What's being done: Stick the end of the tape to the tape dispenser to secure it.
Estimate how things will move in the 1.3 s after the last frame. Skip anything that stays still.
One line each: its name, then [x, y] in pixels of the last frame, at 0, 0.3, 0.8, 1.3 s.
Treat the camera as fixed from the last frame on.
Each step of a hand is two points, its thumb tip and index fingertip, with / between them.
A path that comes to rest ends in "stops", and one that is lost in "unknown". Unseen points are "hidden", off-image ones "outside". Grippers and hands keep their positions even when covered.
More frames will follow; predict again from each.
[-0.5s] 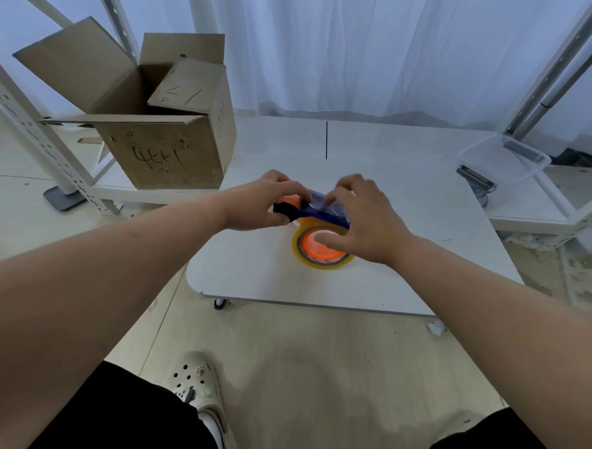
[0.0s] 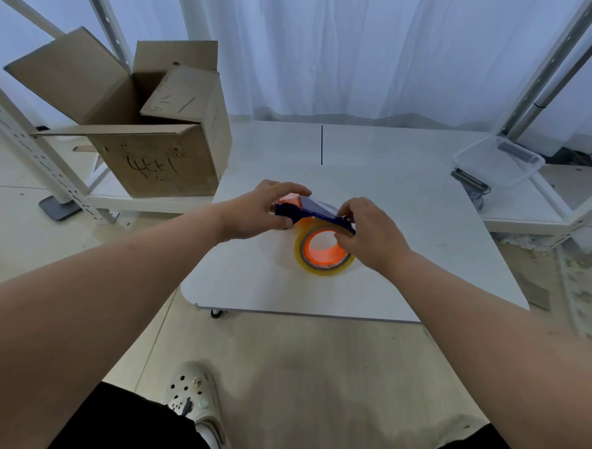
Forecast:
blue and orange tape dispenser with yellowish tape roll: [322, 239] [352, 233] [350, 216] [345, 218]
left hand: [292, 221]/[312, 193] [322, 213]/[331, 178] [306, 182]/[310, 170] [340, 209]/[341, 188]
right hand: [337, 231]/[340, 210] [362, 221]/[362, 207] [366, 210]/[373, 213] [366, 198]/[363, 208]

